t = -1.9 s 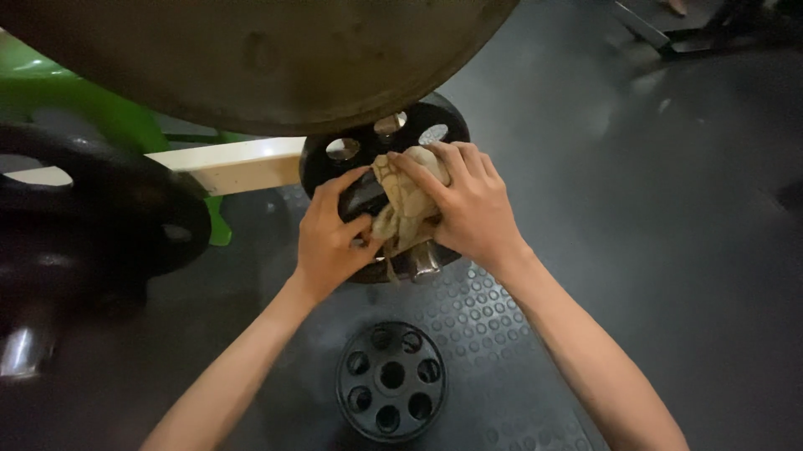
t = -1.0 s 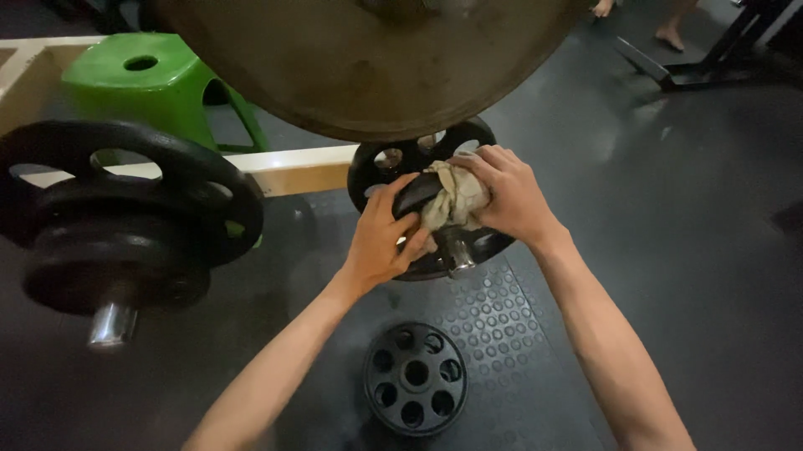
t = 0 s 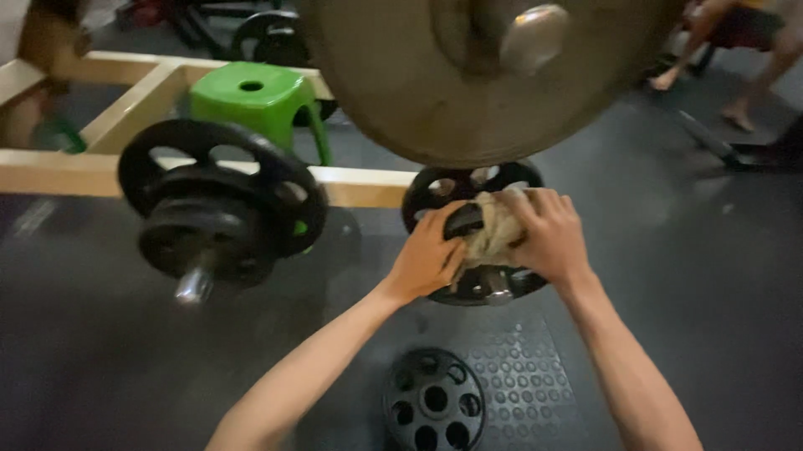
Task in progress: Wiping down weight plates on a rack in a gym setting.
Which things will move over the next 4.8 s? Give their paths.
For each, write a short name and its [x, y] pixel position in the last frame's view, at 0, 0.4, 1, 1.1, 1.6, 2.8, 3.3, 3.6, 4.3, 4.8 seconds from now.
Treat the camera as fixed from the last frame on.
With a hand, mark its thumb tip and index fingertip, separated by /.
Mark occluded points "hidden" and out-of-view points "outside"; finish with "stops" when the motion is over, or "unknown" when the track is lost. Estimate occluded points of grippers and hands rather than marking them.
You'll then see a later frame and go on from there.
beige cleaning rag: [494, 231] [523, 232] [461, 301] [449, 315] [376, 397] [517, 194] [527, 146] [528, 150] [499, 177] [470, 204]
black weight plate with holes: [484, 251] [503, 257] hidden hidden hidden [493, 165] [492, 184] [484, 177] [474, 176] [473, 176]
left hand: [465, 249]/[462, 245] [492, 260]/[482, 251] [407, 342]/[382, 316] [396, 373]/[326, 350] outside [491, 185]/[496, 162] [511, 145]/[497, 150] [511, 141]/[487, 151] [488, 132]/[474, 147] [487, 148]/[476, 142]
right hand: [503, 244]/[498, 193] [533, 238]/[529, 201] [334, 305]/[315, 284] [327, 326]/[302, 306] [405, 390]/[309, 411] [498, 198]/[493, 146] [508, 170]/[527, 132] [521, 171]/[534, 134] [494, 187]/[504, 166] [480, 174]/[473, 173]

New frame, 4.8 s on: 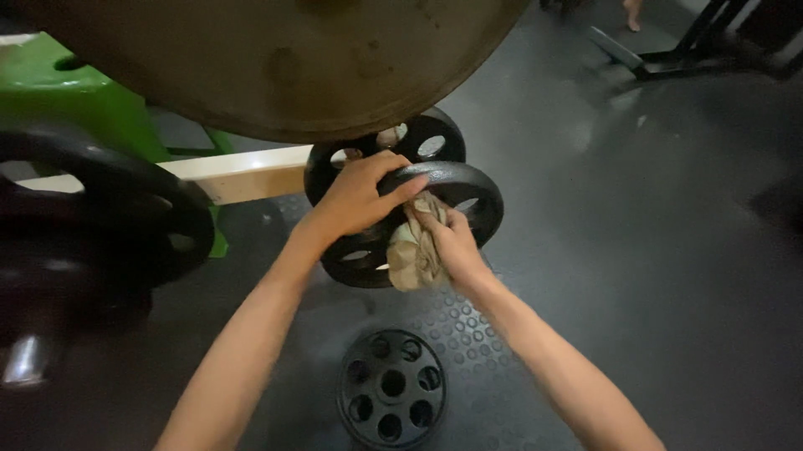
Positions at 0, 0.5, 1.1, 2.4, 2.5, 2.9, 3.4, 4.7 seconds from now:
beige cleaning rag: [417, 248] [479, 265] [448, 247] [458, 236] [461, 237] [467, 236] [527, 238] [418, 218]
black weight plate with holes: [413, 225] [414, 227] [424, 228] [425, 226] [426, 232] [434, 230] [430, 228] [425, 224]
left hand: [424, 184]/[409, 169] [413, 192]/[403, 190] [424, 201]/[407, 181] [444, 198]/[395, 178] [451, 192]/[400, 182] [455, 177]/[418, 182] [449, 166]/[418, 148] [407, 196]/[404, 158]
right hand: [422, 209]/[413, 203] [472, 228]/[474, 202] [455, 212]/[454, 152] [466, 208]/[469, 149] [470, 206]/[465, 156] [473, 201]/[464, 162] [559, 181]/[546, 187] [411, 241]/[412, 160]

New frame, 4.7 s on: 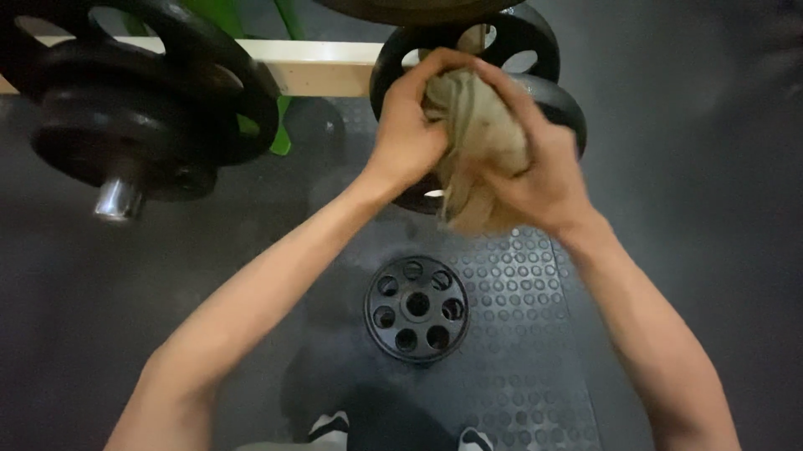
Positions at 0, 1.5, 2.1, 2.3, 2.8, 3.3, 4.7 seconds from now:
beige cleaning rag: [477, 144] hidden [505, 130] [499, 124] [527, 114] [553, 123] [542, 130]
black weight plate with holes: [483, 150] [459, 152] [471, 157] [465, 149] [463, 146] [484, 152] [483, 160]
left hand: [470, 117]/[478, 72] [471, 90]/[470, 94] [474, 91]/[469, 97] [466, 88]/[457, 101] [461, 85]/[457, 93] [472, 84]/[463, 98] [470, 93]/[461, 100]

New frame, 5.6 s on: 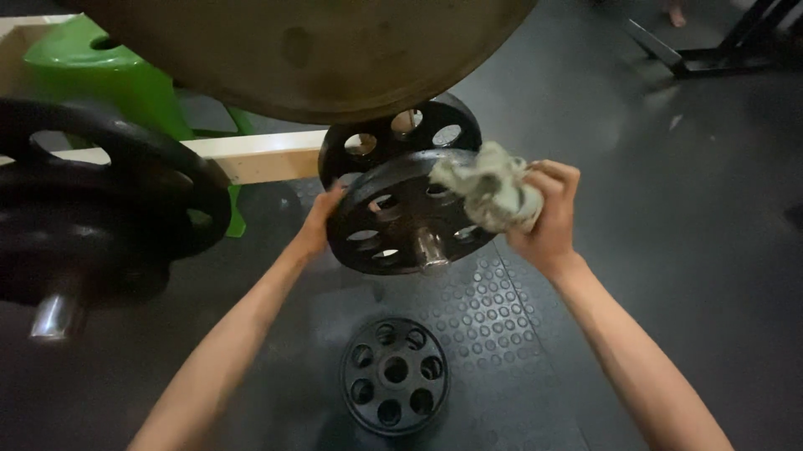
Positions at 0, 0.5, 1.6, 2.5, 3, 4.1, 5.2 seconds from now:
beige cleaning rag: [492, 188] [434, 216] [450, 166] [450, 166] [434, 178] [421, 219] [418, 215]
left hand: [343, 191]/[365, 201] [400, 176]/[401, 171] [400, 179]/[396, 177] [397, 180]/[390, 177] [397, 180]/[387, 179] [389, 186]/[385, 184] [382, 184]/[379, 182]
right hand: [508, 205]/[523, 178] [441, 236]/[441, 194] [435, 212]/[465, 140] [442, 192]/[464, 147] [437, 217]/[458, 170] [400, 250]/[424, 205] [407, 250]/[420, 213]

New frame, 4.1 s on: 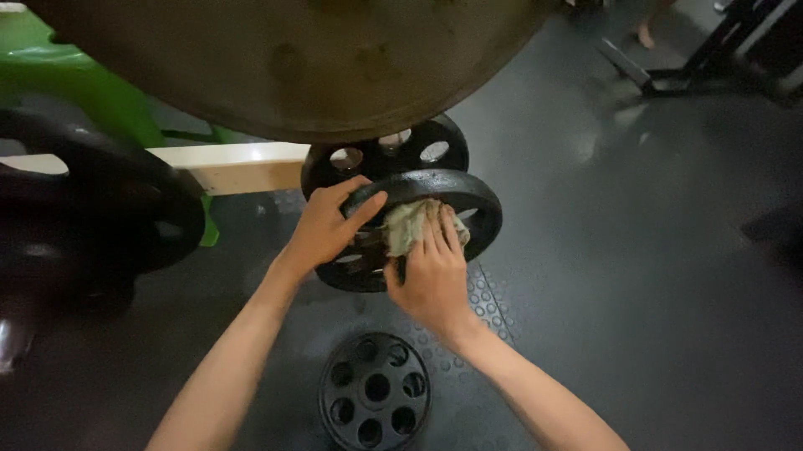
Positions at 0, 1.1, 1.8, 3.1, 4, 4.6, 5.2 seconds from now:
beige cleaning rag: [417, 227] [414, 222] [416, 221] [451, 169] [452, 166] [412, 183] [440, 168]
black weight plate with holes: [409, 232] [417, 221] [422, 226] [409, 232] [410, 228] [418, 226] [429, 227]
left hand: [384, 194]/[378, 189] [376, 190]/[372, 186] [370, 197]/[371, 191] [369, 198]/[366, 194] [368, 194]/[361, 183] [372, 197]/[366, 183] [376, 197]/[373, 193]
right hand: [395, 259]/[421, 212] [403, 259]/[415, 220] [433, 240]/[430, 220] [420, 201]/[433, 169] [418, 195]/[428, 162] [421, 229]/[427, 131] [447, 189]/[440, 155]

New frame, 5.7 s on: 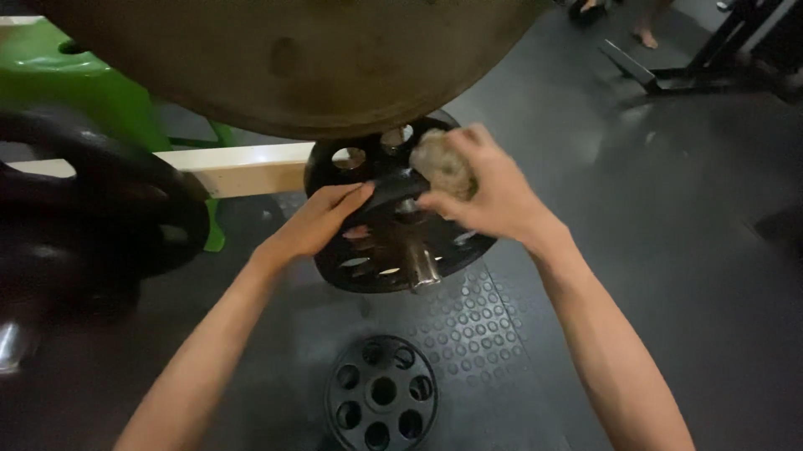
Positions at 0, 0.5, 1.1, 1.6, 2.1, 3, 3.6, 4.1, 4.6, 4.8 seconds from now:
beige cleaning rag: [443, 165] [424, 167] [441, 182] [439, 182] [433, 176] [407, 186] [409, 229] [383, 241] [407, 239] [408, 241]
left hand: [370, 189]/[374, 199] [392, 189]/[386, 183] [395, 196]/[387, 192] [389, 194]/[382, 190] [385, 199]/[375, 190] [376, 197]/[369, 190] [374, 198]/[363, 189] stops
right hand: [425, 191]/[441, 132] [396, 208]/[411, 146] [458, 222]/[433, 174] [447, 223]/[434, 141] [434, 205]/[422, 142] [422, 213]/[403, 185] [402, 262]/[400, 216] [402, 250]/[390, 209] [422, 258]/[410, 225] [427, 254]/[412, 229]

